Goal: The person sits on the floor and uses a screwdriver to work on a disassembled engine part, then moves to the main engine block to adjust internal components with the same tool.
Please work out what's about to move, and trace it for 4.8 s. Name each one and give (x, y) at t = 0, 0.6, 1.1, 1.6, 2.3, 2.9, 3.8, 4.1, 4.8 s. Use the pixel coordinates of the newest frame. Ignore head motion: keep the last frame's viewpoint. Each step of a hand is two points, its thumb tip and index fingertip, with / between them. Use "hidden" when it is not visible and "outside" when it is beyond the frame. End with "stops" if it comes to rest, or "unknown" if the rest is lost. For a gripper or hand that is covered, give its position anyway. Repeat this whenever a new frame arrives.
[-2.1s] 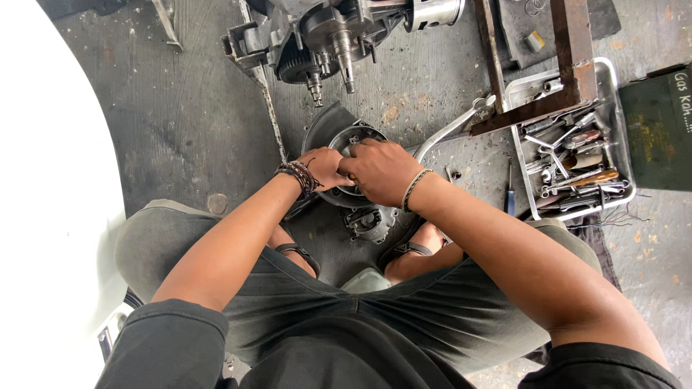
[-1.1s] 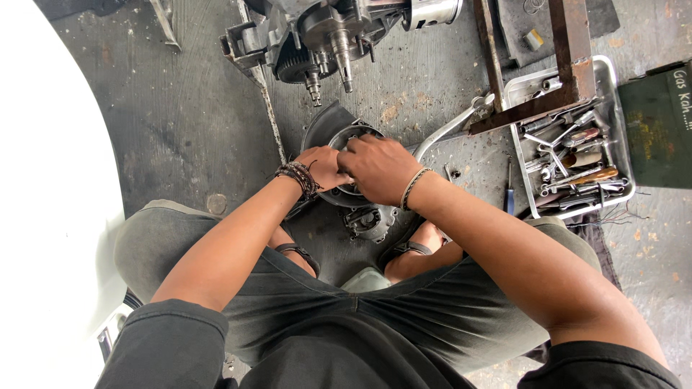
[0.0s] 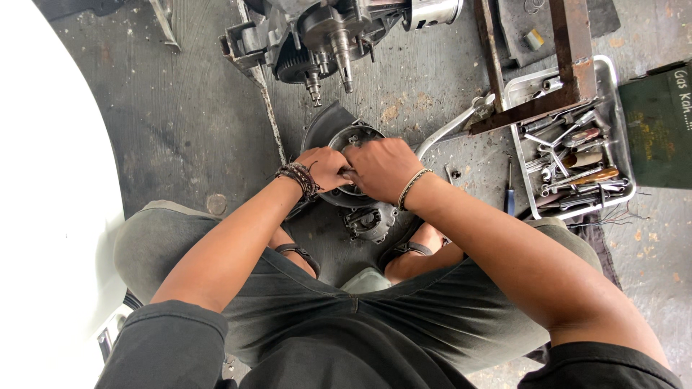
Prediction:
right hand: (350, 176)/(360, 164) (344, 176)/(359, 160) (354, 180)/(352, 176) (346, 178)/(357, 162) (352, 178)/(351, 170) (349, 178)/(352, 168) (347, 178)/(349, 159) (347, 179)/(351, 165) (350, 179)/(349, 167)

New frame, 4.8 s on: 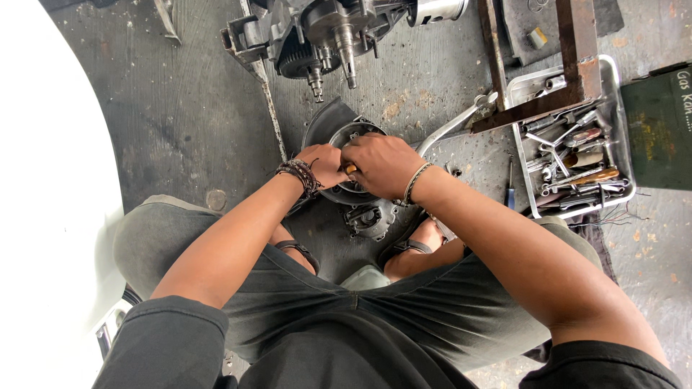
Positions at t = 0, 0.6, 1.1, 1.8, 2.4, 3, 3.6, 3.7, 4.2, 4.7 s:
right hand: (351, 176)/(350, 164) (352, 177)/(349, 163) (354, 177)/(350, 162) (352, 178)/(351, 161) (351, 176)/(351, 163) (346, 176)/(347, 157) (362, 166)/(353, 167) (359, 170)/(350, 164) (356, 170)/(356, 176) (351, 170)/(355, 161)

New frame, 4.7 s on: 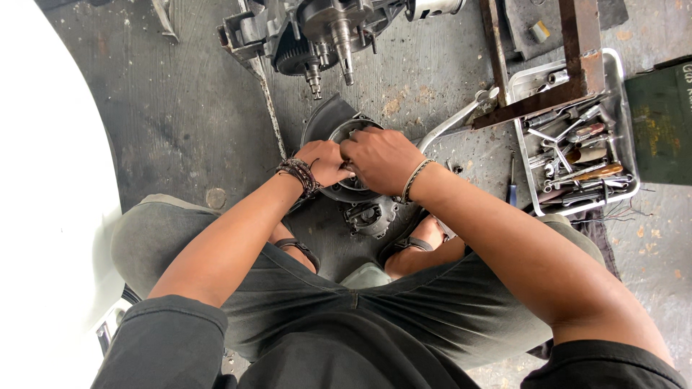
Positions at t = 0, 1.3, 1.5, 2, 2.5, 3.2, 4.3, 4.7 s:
screwdriver with orange and black handle: (349, 164) hidden hidden (357, 158) (373, 139) (457, 104) (455, 93) (465, 29)
left hand: (351, 163)/(330, 168) (352, 164)/(332, 175) (352, 165)/(332, 171) (354, 166)/(341, 171) (358, 149)/(356, 149) (311, 141)/(330, 135) (342, 102)/(343, 112) (339, 86)/(344, 84)
right hand: (350, 167)/(354, 158) (347, 165)/(350, 153) (354, 170)/(344, 160) (355, 167)/(356, 143) (381, 145)/(384, 127) (480, 100)/(487, 92) (492, 79)/(488, 66) (425, 39)/(428, 29)

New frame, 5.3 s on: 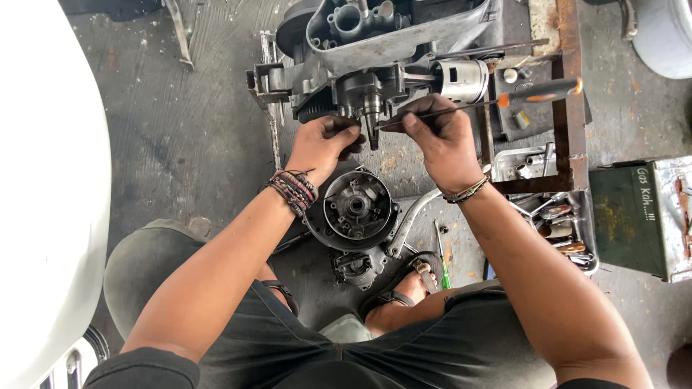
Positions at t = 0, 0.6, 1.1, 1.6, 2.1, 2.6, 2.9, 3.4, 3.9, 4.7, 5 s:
screwdriver with orange and black handle: (495, 102) (482, 111) (471, 108) (447, 106) (427, 109) (433, 94) (436, 94) (427, 107) (419, 104) (401, 89) (396, 87)
left hand: (354, 130)/(358, 127) (363, 134)/(360, 125) stops
right hand: (404, 116)/(400, 115) (394, 119)/(392, 121) (393, 119)/(388, 119) (380, 120)/(376, 118) (375, 121)/(370, 117) (380, 120)/(374, 114) (382, 121)/(375, 115) (376, 120)/(371, 116) (372, 123)/(366, 120) stops

